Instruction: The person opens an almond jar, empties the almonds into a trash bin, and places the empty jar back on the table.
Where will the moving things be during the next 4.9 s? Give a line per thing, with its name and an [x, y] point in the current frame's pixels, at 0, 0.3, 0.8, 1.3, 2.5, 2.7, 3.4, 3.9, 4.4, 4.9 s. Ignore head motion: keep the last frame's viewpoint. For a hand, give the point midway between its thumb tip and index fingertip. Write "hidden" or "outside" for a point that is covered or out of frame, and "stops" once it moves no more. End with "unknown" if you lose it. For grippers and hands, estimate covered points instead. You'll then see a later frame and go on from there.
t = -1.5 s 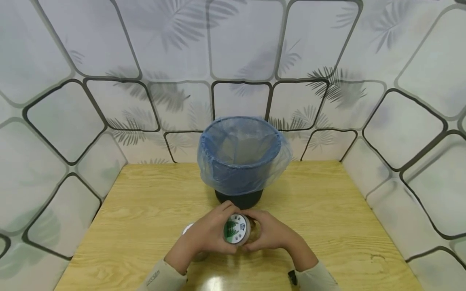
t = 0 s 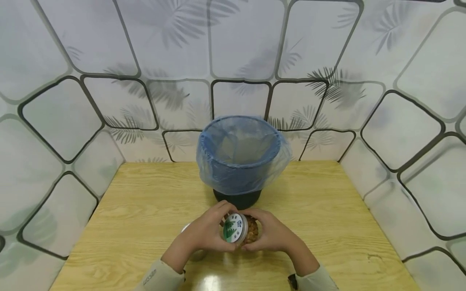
left hand: [237, 229] [241, 228] [246, 226] [246, 227] [246, 227] [245, 226] [245, 226] [242, 226] [247, 225] [246, 228]

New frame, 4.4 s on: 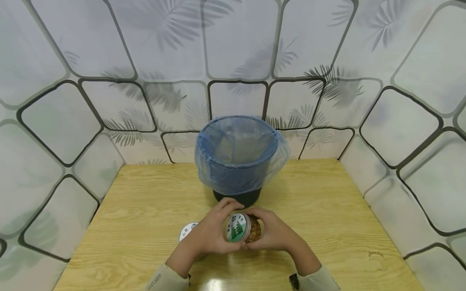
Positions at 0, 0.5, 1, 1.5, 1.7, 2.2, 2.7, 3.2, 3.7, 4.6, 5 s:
clear plastic jar of almonds: [253, 230] [254, 229] [254, 227] [254, 225] [254, 224] [254, 224] [258, 224] stops
round jar lid with white and green label: [237, 227] [237, 228] [238, 224] [236, 220] [234, 220] [229, 220] [227, 221] [228, 227] [228, 233] stops
left hand: [246, 224] [245, 227] [245, 222] [242, 220] [241, 220] [234, 220] [232, 220] [231, 221] [233, 220] [233, 211] [231, 205]
right hand: [240, 229] [242, 230] [242, 228] [243, 227] [245, 226] [248, 225] [252, 224] stops

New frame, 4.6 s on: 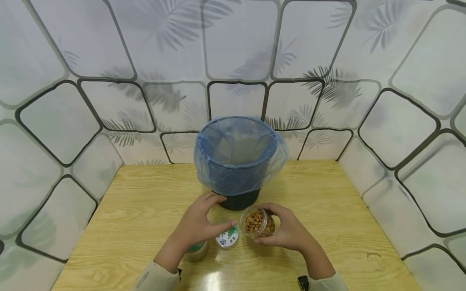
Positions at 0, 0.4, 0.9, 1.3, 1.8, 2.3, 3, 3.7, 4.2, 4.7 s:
left hand: [232, 212] [230, 205] [229, 194] [227, 189] [225, 181] [222, 176] [220, 166] [228, 159] [230, 149] [236, 146]

